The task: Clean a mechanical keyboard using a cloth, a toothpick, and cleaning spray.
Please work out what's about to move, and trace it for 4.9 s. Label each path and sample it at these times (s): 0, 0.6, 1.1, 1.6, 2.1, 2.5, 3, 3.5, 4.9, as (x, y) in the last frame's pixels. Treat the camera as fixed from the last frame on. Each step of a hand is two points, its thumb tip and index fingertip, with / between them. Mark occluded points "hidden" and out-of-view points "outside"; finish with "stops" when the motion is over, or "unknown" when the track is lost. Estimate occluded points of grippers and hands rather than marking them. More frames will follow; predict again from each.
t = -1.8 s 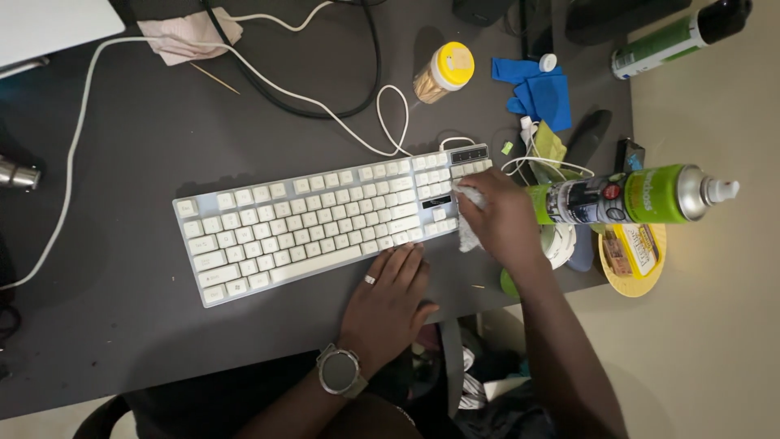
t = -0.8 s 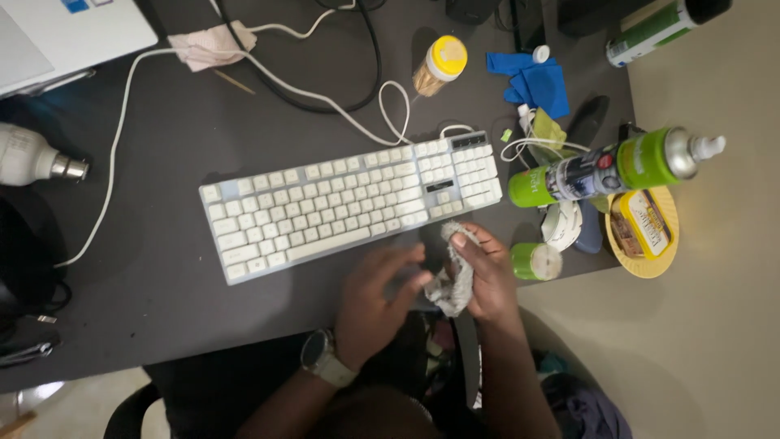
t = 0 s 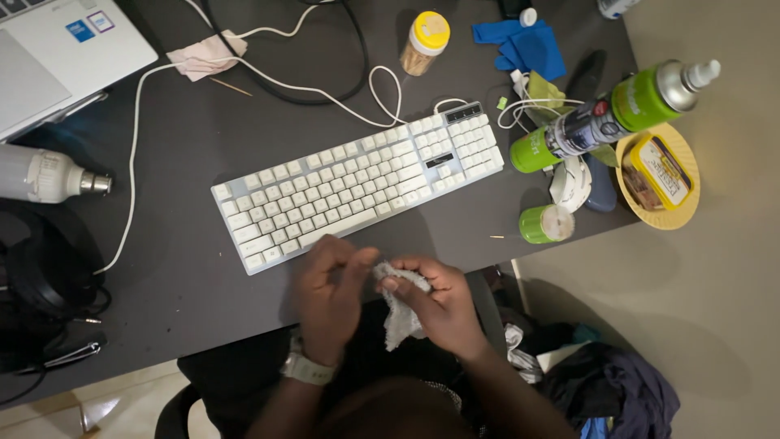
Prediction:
white mechanical keyboard: (363, 185) (363, 185) (378, 187) (335, 176) (285, 179) (279, 173) (259, 156) (241, 145) (254, 195)
grey cleaning cloth: (401, 305) (484, 255) (483, 250) (476, 246) (444, 201) (435, 200) hidden hidden (384, 163)
left hand: (361, 253)/(364, 259) (303, 282)/(230, 178) (292, 269)/(255, 166) (230, 293)/(212, 198) (150, 254)/(92, 133) (360, 236)/(330, 128) (357, 225)/(317, 123) (341, 208)/(300, 121) (316, 240)/(230, 117)
right hand: (397, 281)/(393, 267) (488, 217)/(485, 212) (489, 215)/(485, 209) (477, 213)/(475, 206) (450, 163)/(449, 159) (424, 161)/(425, 150) (392, 132)/(385, 120) (397, 163)/(398, 154) (395, 174)/(382, 160)

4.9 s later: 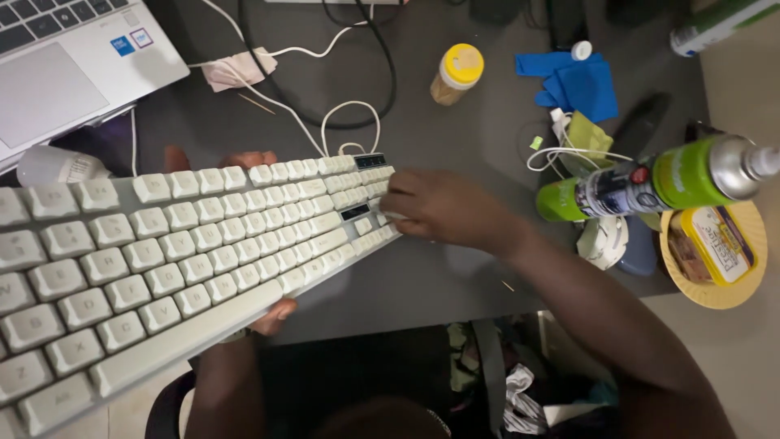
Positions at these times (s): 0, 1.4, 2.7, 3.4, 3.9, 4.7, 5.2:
white mechanical keyboard: (250, 241) (255, 247) (294, 251) (291, 257) (283, 259) (307, 247) (360, 209)
grey cleaning cloth: (390, 213) (435, 206) hidden (369, 206) (414, 246) (481, 306) (467, 322)
left hand: (295, 310)/(220, 181) (294, 302)/(262, 199) (246, 274)/(236, 258) (258, 279)/(235, 251) (254, 280)/(234, 256) (263, 273)/(248, 249) (337, 280)/(359, 260)
right hand: (401, 226)/(389, 211) (425, 198)/(421, 178) (402, 192)/(399, 183) (366, 217)/(365, 202) (357, 223)/(362, 216) (469, 281)/(469, 270) (460, 298)/(462, 289)

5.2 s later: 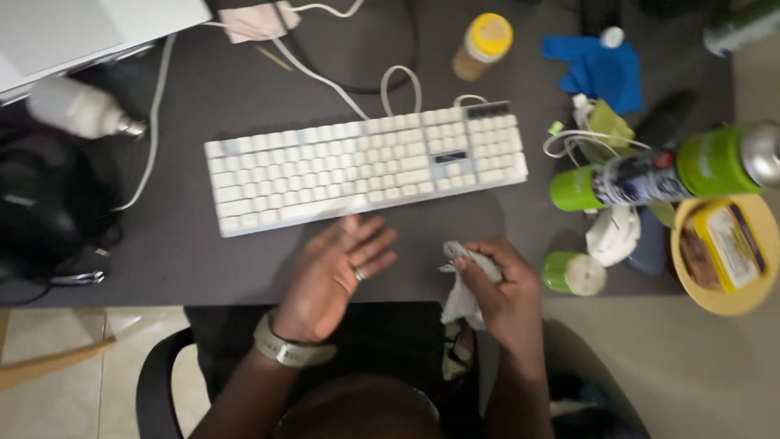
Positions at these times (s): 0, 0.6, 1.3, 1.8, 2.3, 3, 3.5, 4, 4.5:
grey cleaning cloth: (463, 287) (359, 317) (398, 220) (295, 183) (302, 205) (304, 197) (306, 216) (318, 216) (324, 232)
left hand: (339, 227)/(362, 214) (317, 303)/(323, 297) (247, 318)/(259, 315) (294, 302)/(282, 279) (299, 274)/(285, 249) (303, 278)/(284, 244) (304, 277)/(288, 250) stops
right hand: (459, 262)/(462, 254) (340, 303)/(341, 290) (353, 205)/(361, 191) (242, 192)/(244, 174) (268, 216)/(260, 198) (251, 199)/(249, 184) (258, 219)/(251, 202) (273, 225)/(266, 206) (289, 240)/(277, 224)

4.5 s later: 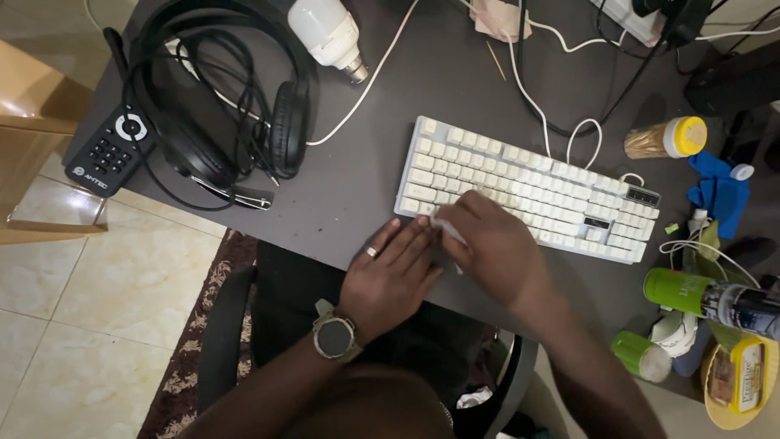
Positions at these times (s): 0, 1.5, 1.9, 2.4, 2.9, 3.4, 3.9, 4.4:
grey cleaning cloth: (448, 232) (444, 327) (521, 311) (583, 82) (589, 101) stops
wooden toothpick: (496, 60) (496, 60) (496, 60) (496, 60) (496, 60) (498, 54) (462, 260) (442, 305)
left hand: (437, 269)/(433, 238) (426, 307)/(425, 307) (414, 284)/(419, 294) (487, 348)/(460, 347) (442, 303)/(473, 290) (426, 307)/(456, 296) (428, 294)/(429, 266) (444, 285)/(433, 291)
right hand: (446, 234)/(442, 214) (458, 325)/(462, 306) (556, 305)/(564, 287) (621, 87)/(641, 60) (501, 68)/(509, 62) (495, 73)/(516, 65) (461, 274)/(467, 271) (436, 325)/(438, 307)

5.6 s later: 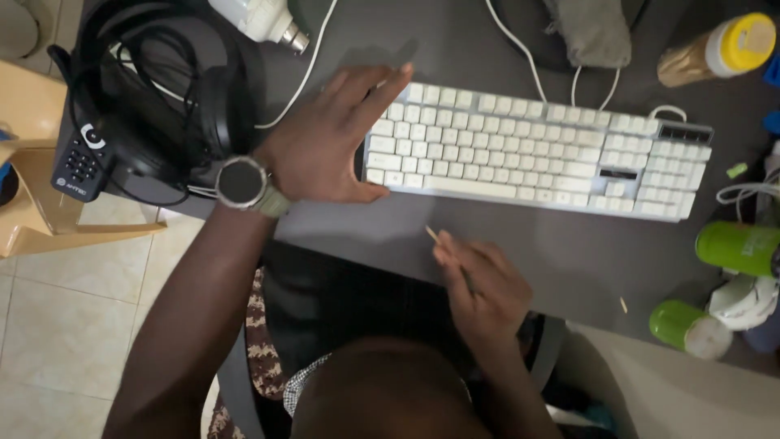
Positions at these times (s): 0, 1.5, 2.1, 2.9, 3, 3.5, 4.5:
white mechanical keyboard: (534, 151) (547, 140) (550, 141) (554, 137) stops
wooden toothpick: (433, 234) (424, 195) (454, 201) (464, 186) (456, 189) (514, 188) (555, 174)
left hand: (380, 193)/(403, 63) (385, 189)/(394, 56) (382, 183)/(399, 66) (381, 184)/(395, 68) (381, 184)/(395, 68) (382, 182)/(401, 68) (380, 176)/(398, 70)
right hand: (439, 249)/(443, 233) (428, 203)/(431, 188) (463, 208)/(470, 194) (463, 194)/(469, 186) (456, 195)/(462, 188) (519, 197)/(528, 192) (561, 182)/(570, 180)

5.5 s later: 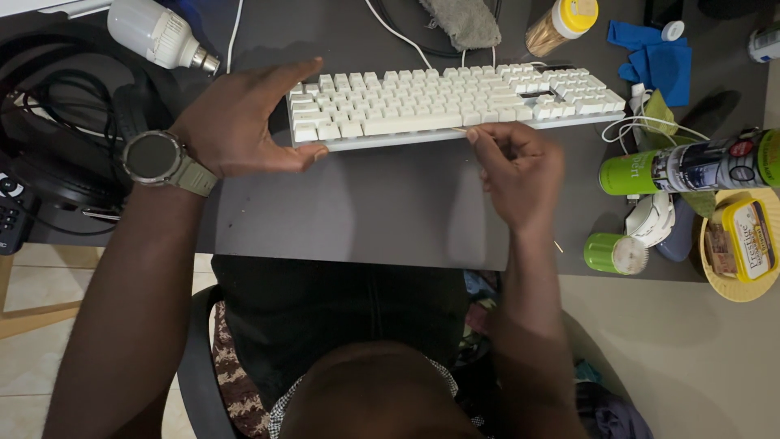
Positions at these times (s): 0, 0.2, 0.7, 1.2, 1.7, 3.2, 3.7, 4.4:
white mechanical keyboard: (455, 104) (454, 103) (456, 103) (461, 102) (461, 103) (461, 115) (439, 115) (417, 122)
wooden toothpick: (461, 128) (454, 129) (474, 125) (466, 121) (497, 118) (507, 143) (445, 162) (288, 186)
left hand: (315, 159)/(315, 59) (315, 160)/(314, 61) (316, 159)/(313, 59) (313, 153)/(312, 58) (313, 150)/(309, 64) (316, 174)/(318, 78) (316, 187)/(310, 80) (331, 277)/(309, 198)
right hand: (474, 132)/(475, 133) (469, 133)/(470, 135) (486, 129)/(488, 130) (481, 123)/(484, 127) (510, 118)/(513, 122) (522, 150)/(519, 153) (461, 169)/(459, 167) (311, 197)/(309, 187)

